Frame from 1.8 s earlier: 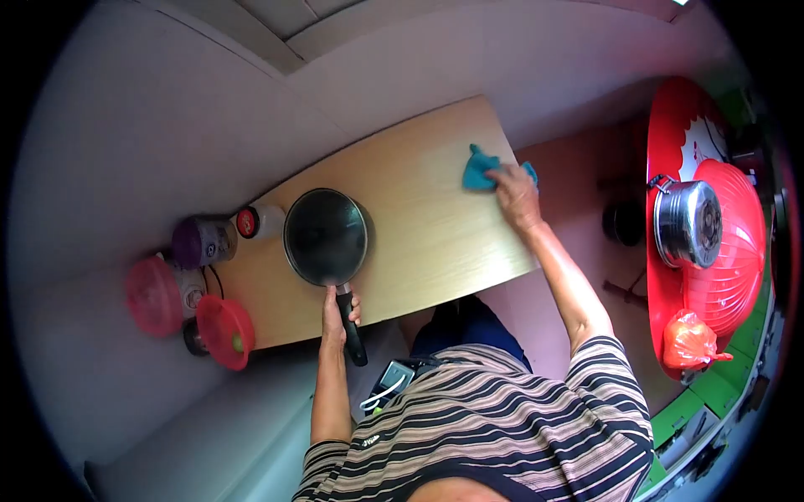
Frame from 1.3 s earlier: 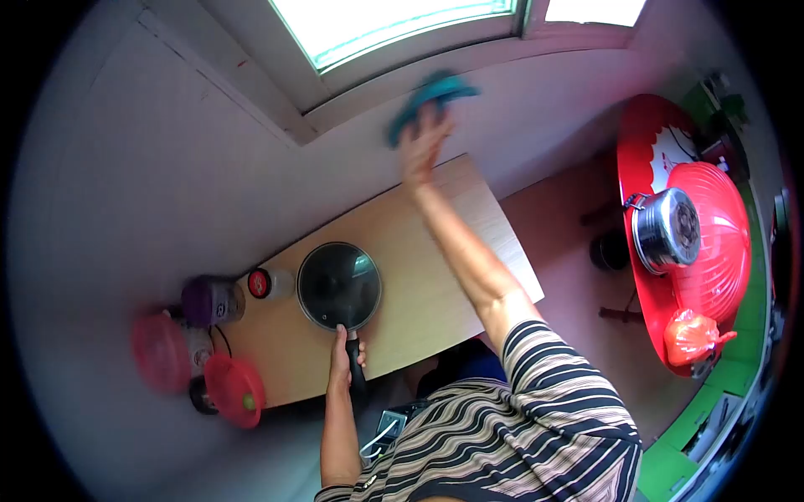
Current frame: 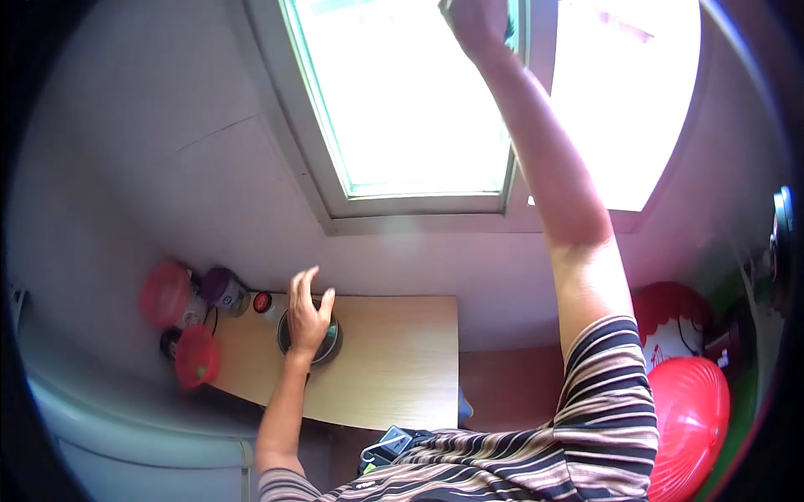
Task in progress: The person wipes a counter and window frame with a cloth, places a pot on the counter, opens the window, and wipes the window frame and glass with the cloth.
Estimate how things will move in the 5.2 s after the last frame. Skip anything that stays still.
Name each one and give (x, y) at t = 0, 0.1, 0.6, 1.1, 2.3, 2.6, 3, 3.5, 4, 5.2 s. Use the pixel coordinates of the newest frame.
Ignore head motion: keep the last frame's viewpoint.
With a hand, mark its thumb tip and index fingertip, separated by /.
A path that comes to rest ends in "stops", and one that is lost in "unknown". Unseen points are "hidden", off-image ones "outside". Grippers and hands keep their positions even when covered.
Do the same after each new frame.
blue cloth: (509, 28) (481, 9) (393, 186) (453, 192) (638, 238) (676, 171) (656, 216) (660, 230) (653, 236) (588, 240)
sliding window panel: (622, 100) (622, 100) (622, 100) (622, 100) (611, 144) (606, 133) (592, 136) (570, 141) (507, 121) (405, 150)
left hand: (328, 292)/(316, 270) (322, 256)/(310, 235) (335, 160)/(291, 141) (339, 171)/(298, 142) (553, 161)/(534, 119) (550, 154)/(539, 118) (547, 154)/(534, 118) (536, 153)/(521, 124) (469, 152)/(442, 128) (340, 162)/(299, 149)
right hand: outside outside (398, 204)/(389, 196) (455, 206)/(442, 197) (633, 245)/(643, 231) (661, 189)/(668, 173) (651, 229)/(654, 214) (655, 235)/(666, 223) (650, 243)/(662, 228) (582, 233)/(577, 226)

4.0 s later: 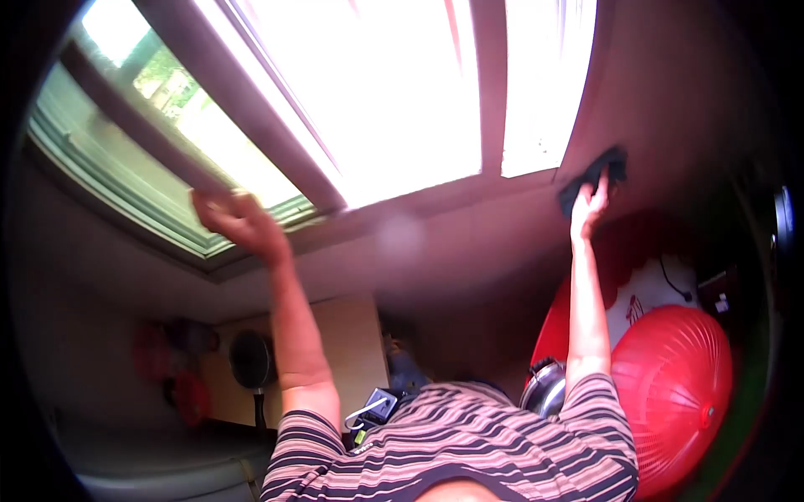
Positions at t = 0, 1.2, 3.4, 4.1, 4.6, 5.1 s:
blue cloth: (593, 176) (483, 210) hidden hidden hidden hidden
steel pot: (545, 389) (545, 389) (545, 389) (545, 389) (545, 389) (570, 410)
sliding window panel: (308, 107) (272, 163) stops
left hand: (240, 193)/(197, 191) (170, 240)/(143, 242) unknown
right hand: (590, 186)/(605, 163) (467, 203)/(462, 194) unknown

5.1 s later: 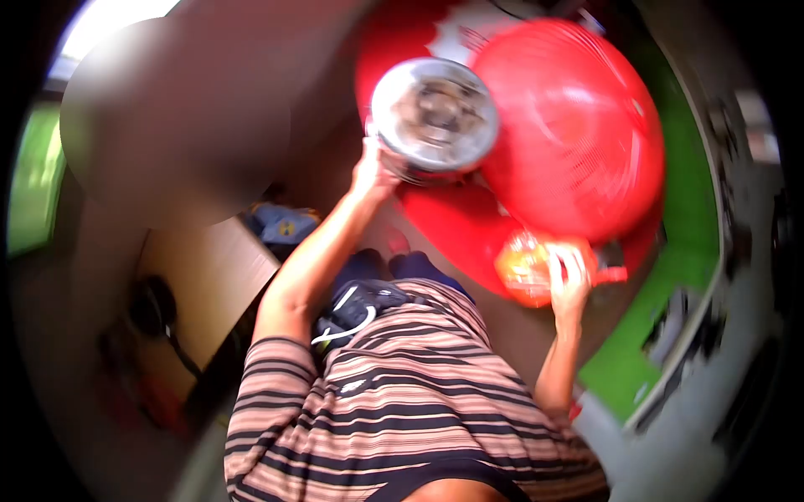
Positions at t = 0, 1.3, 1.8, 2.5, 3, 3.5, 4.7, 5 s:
steel pot: (433, 119) (169, 388) (155, 394) hidden hidden (167, 413) stops
steel lid with black knob: hidden hidden (612, 244) (612, 244) (607, 239) (710, 175) (160, 416) (157, 415)
left hand: (366, 136)/(389, 142) (177, 406)/(175, 402) (171, 378)/(174, 370) (131, 352)/(136, 342) (129, 365)/(135, 355) (133, 307)/(137, 295) (179, 444)/(179, 440) (173, 443)/(172, 438)
right hand: (556, 255)/(554, 248) (317, 307)/(311, 305) (328, 317)/(330, 311) (676, 223)/(683, 215) (620, 230)/(630, 233) (709, 170)/(703, 154) (220, 334)/(195, 327) (223, 339)/(199, 330)

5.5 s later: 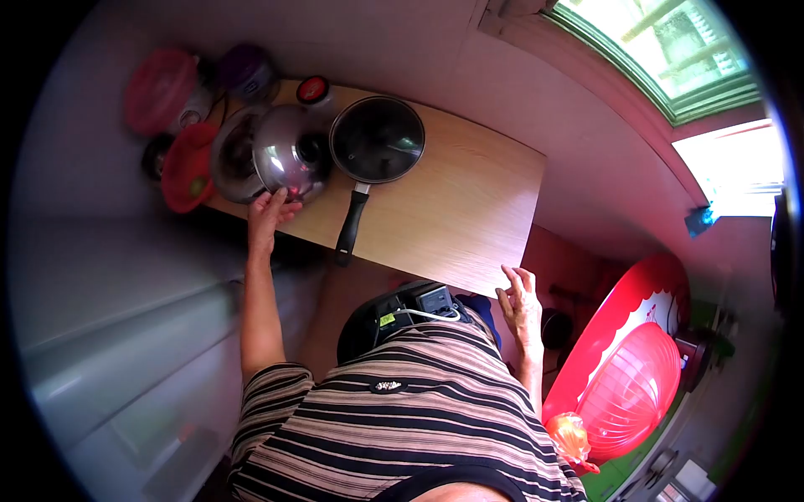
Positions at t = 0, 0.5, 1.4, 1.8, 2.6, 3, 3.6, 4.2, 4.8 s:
blue cloth: (700, 221) (700, 221) (696, 212) (699, 204) (721, 190) (725, 194) (729, 199) (719, 181) (707, 163)
steel lid with black knob: (294, 153) (298, 160) (387, 156) stops
left hand: (280, 188)/(286, 190) (271, 205)/(271, 203) (688, 203)/(693, 204) (708, 213)/(711, 195) (732, 179)/(730, 161) unknown
right hand: (500, 291)/(506, 268) (553, 285)/(565, 266) (706, 211)/(713, 209) (703, 212)/(711, 210) (645, 302)/(652, 293) (636, 305)/(642, 297) (639, 293)/(643, 285) (632, 297)/(636, 290) (636, 267)/(639, 259)

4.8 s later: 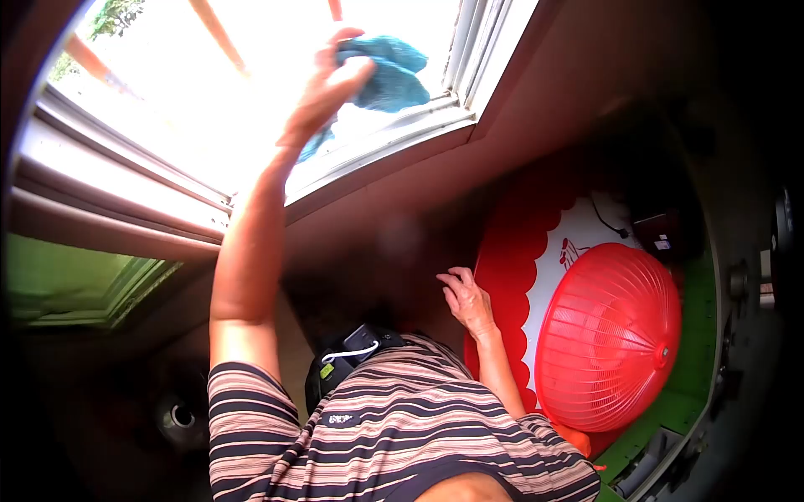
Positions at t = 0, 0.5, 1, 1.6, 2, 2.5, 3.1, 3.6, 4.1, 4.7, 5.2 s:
blue cloth: (379, 75) (364, 123) (426, 103) (442, 100) (428, 104) (409, 109) (383, 119) (392, 113) (403, 106) (363, 122) (331, 136)
left hand: (368, 66)/(361, 42) (364, 123)/(366, 114) (422, 96)/(419, 95) (431, 97)/(431, 94) (433, 97)/(428, 100) (414, 104)/(410, 102) (386, 114)/(383, 113) (437, 98)/(434, 98) (410, 105)/(412, 89) (352, 96)/(362, 66) (342, 49)/(353, 34)
right hand: (448, 289)/(444, 277) (480, 248)/(476, 240) (480, 247)/(475, 240) (479, 247)/(474, 242) (479, 246)/(474, 242) (479, 246)/(474, 243) (480, 247)/(474, 245) (479, 247)/(474, 244) (471, 178)/(463, 165) (371, 116)/(370, 102) (386, 108)/(382, 98)

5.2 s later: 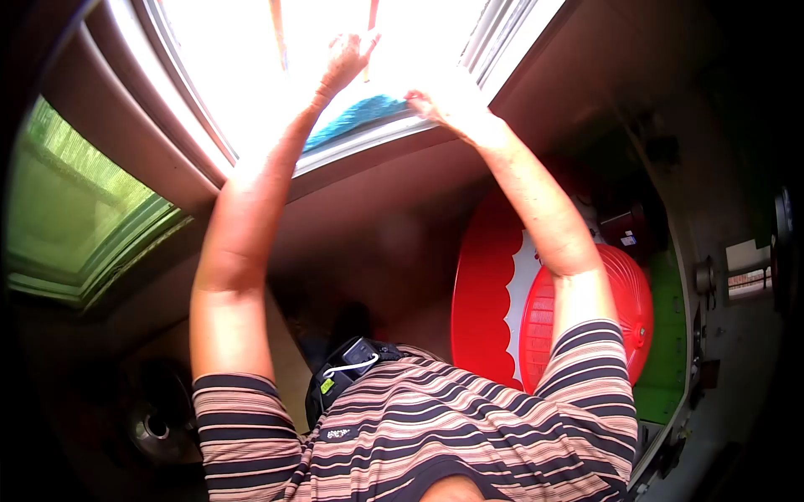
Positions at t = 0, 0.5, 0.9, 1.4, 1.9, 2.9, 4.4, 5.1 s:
blue cloth: (356, 118) (365, 111) (383, 115) (403, 112) (392, 116) (361, 123) (363, 111) hidden
left hand: (370, 46)/(382, 35) (371, 35)/(393, 16) (388, 36)/(368, 20) (419, 47)/(397, 36) (416, 39)/(396, 31) (344, 198)/(341, 186) (339, 198)/(342, 181) (335, 190)/(338, 180)
right hand: (409, 98)/(407, 90) (403, 96)/(399, 91) (425, 73)/(419, 67) (433, 80)/(418, 75) (430, 95)/(420, 85) (381, 115)/(372, 98) (382, 106)/(383, 94) unknown

